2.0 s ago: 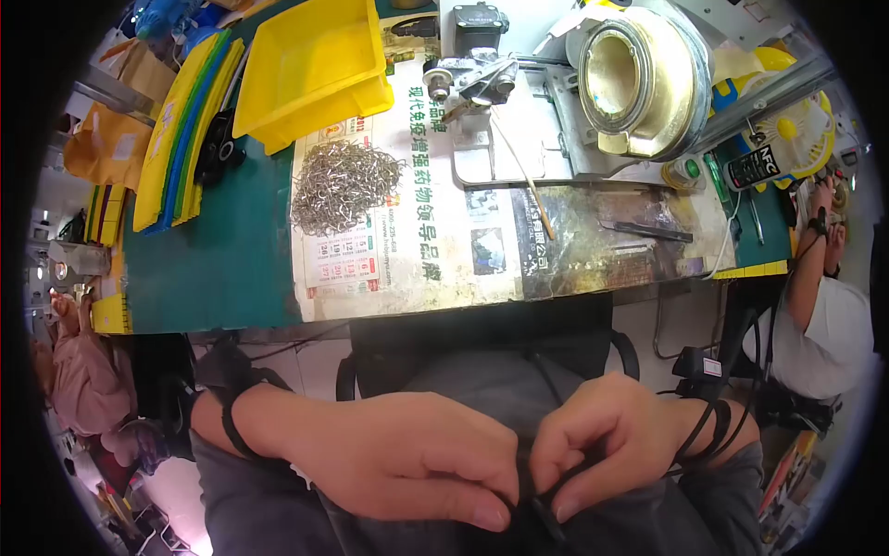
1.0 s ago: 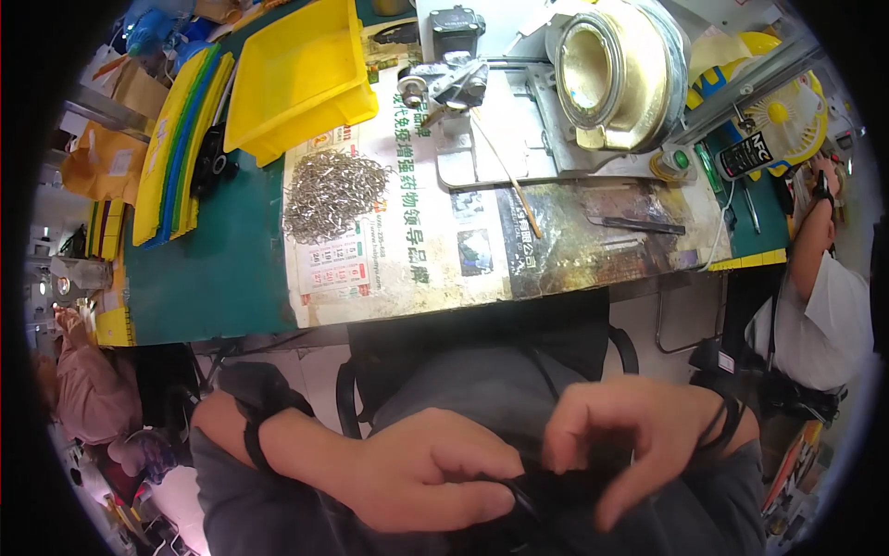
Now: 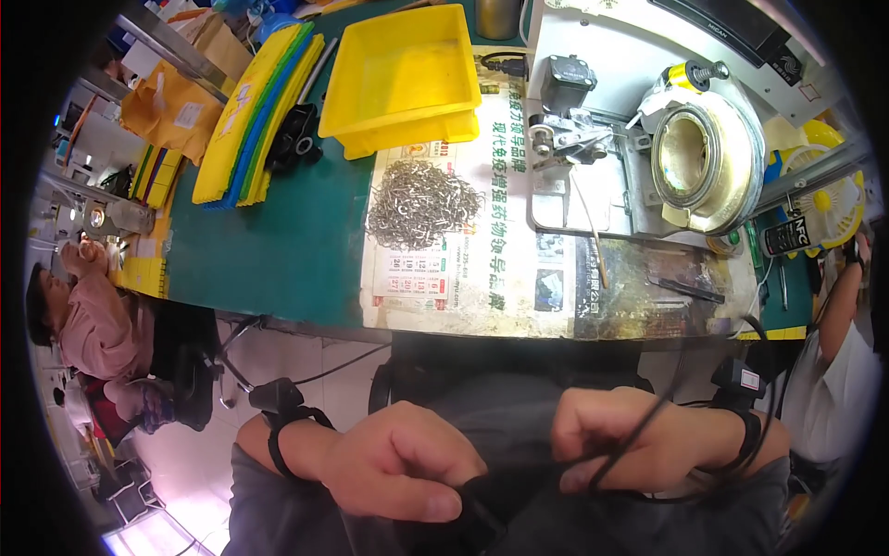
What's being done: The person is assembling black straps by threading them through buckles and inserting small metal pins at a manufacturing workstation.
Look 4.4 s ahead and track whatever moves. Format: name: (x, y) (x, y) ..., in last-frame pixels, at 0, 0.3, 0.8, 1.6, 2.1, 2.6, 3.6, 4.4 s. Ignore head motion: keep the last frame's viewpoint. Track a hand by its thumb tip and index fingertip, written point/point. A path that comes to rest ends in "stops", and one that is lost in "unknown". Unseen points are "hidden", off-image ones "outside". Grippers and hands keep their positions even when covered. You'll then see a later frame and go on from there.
black strap with buckle: (500, 500) (492, 511) (512, 526) (456, 546) hidden hidden (528, 520) (484, 516)
left hand: (456, 508)/(442, 510) (474, 499)/(458, 500) (483, 521)/(488, 513) outside outside (275, 517)/(308, 532) (530, 391)/(539, 398) (490, 344)/(498, 367)
right hand: (565, 488)/(574, 460) (559, 524)/(541, 481) (542, 518)/(528, 506) outside outside (579, 542)/(582, 526) (595, 466)/(595, 456) outside/(498, 516)

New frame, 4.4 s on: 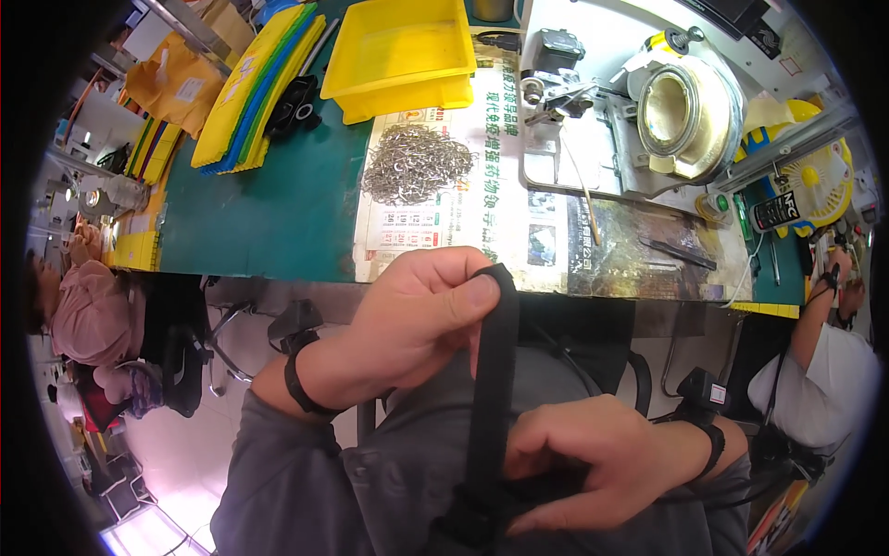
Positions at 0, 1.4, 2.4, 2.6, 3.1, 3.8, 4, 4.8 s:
black strap with buckle: (483, 466) (596, 489) (493, 481) (490, 498) (513, 403) (531, 404) (547, 415) (517, 458)
left hand: (488, 272)/(495, 304) (556, 514)/(585, 449) outside outside (480, 435)/(474, 422) (510, 443)/(530, 438) (517, 458)/(534, 450) (489, 515)/(504, 531)
right hand: (516, 531)/(498, 468) (578, 488)/(595, 448) (558, 483)/(544, 463) (531, 498)/(527, 483) (557, 434)/(565, 403) (540, 430)/(535, 409) (542, 435)/(532, 419) (541, 463)/(534, 448)

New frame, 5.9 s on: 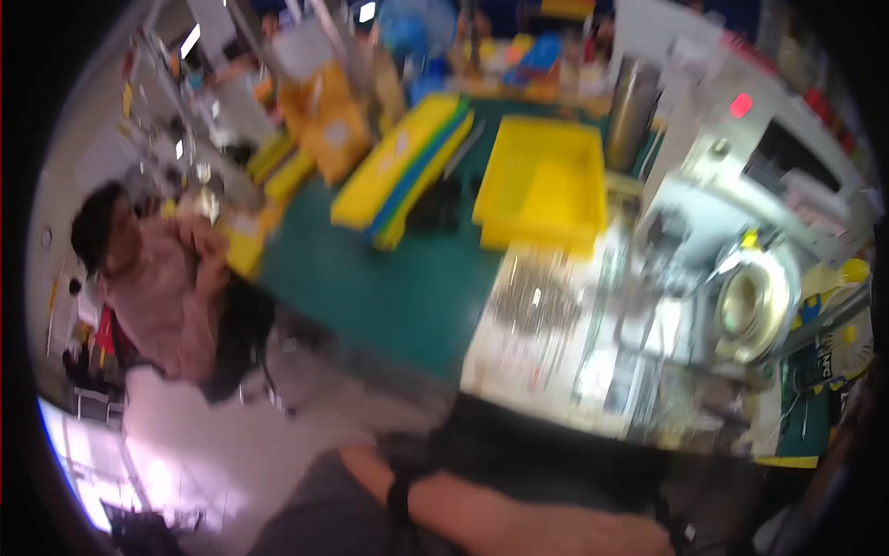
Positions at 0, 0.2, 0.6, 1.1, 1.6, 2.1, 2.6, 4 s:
black strap with buckle: hidden hidden hidden hidden outside (682, 472) (645, 460) (632, 504)
left hand: outside outside outside outside outside outside (625, 484)/(618, 462) (596, 526)/(613, 488)
right hand: outside outside outside outside outside (646, 504)/(666, 474) (611, 491)/(640, 462) (621, 520)/(641, 485)

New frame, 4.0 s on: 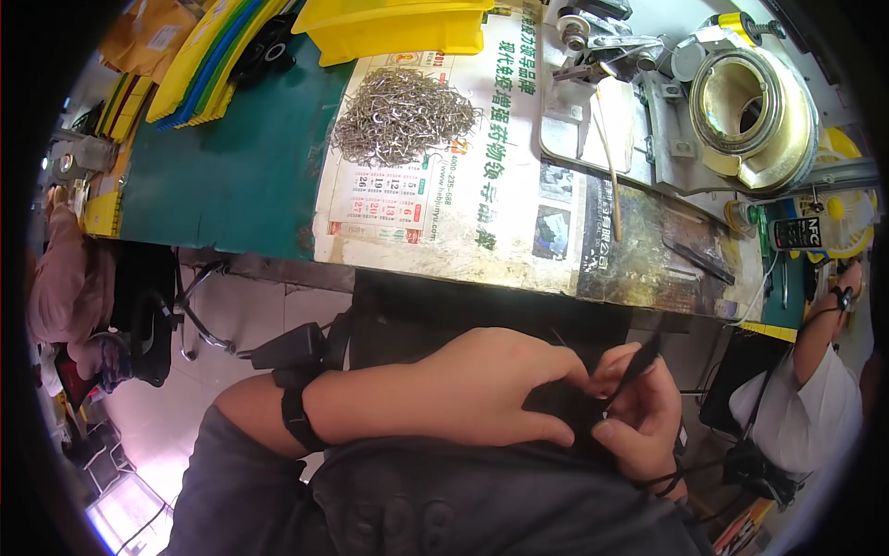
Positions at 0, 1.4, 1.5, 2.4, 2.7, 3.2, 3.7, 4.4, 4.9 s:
black strap with buckle: (606, 403) (560, 436) (560, 432) (587, 439) (586, 421) (571, 432) (576, 432) stops
left hand: (562, 438)/(576, 378) (496, 423)/(524, 402) (497, 415)/(525, 393) (568, 447)/(603, 407) (560, 445)/(559, 420) (548, 430)/(538, 422) (570, 423)/(561, 408) (570, 425)/(564, 411) (581, 412)/(569, 401)
right hand: (594, 426)/(616, 375) (553, 471)/(564, 415) (552, 467)/(559, 411) (556, 438)/(579, 387) (553, 453)/(570, 386) (582, 457)/(589, 406) (573, 450)/(597, 401) stops

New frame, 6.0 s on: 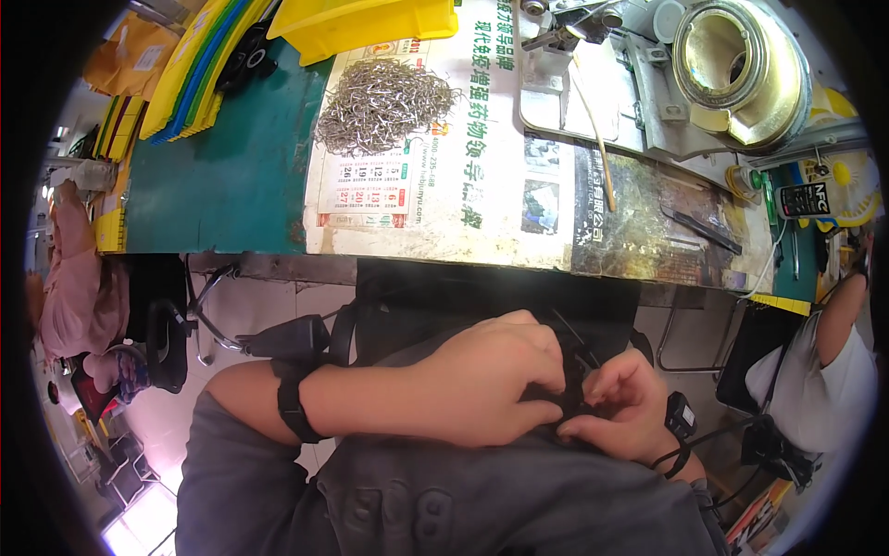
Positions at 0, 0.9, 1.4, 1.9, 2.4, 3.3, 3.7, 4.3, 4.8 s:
left hand: (545, 412)/(547, 395) (542, 419)/(573, 390) (540, 406)/(564, 392) (547, 415)/(558, 400) (548, 413)/(559, 399) (544, 410)/(555, 387) (543, 408)/(552, 380) (560, 408)/(563, 386) (569, 417)/(571, 396)
right hand: (567, 433)/(596, 386) (563, 429)/(598, 394) (568, 417)/(591, 379) (582, 412)/(579, 404) (573, 416)/(578, 408) (575, 410)/(584, 403) (567, 413)/(574, 407) (565, 428)/(583, 402) (563, 446)/(587, 420)

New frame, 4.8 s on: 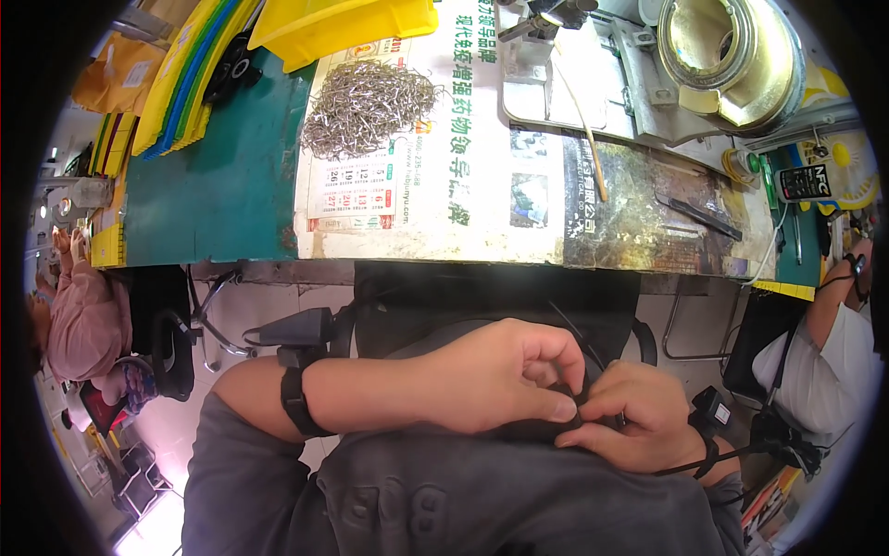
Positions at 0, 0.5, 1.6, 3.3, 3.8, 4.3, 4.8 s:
black strap with buckle: (572, 414) (573, 419) (574, 413) (594, 408) (589, 394) (597, 399) (588, 386)
left hand: (567, 413)/(569, 392) (553, 422)/(558, 409) (551, 405)/(563, 394) (548, 410)/(579, 388) (555, 399)/(571, 380) (550, 389)/(557, 372) (576, 374)/(583, 343)
right hand: (562, 443)/(585, 416) (571, 431)/(585, 414) (570, 414)/(582, 404) (612, 390)/(621, 384) (625, 387)/(633, 381) (663, 424)/(660, 400) (576, 420)/(582, 361)

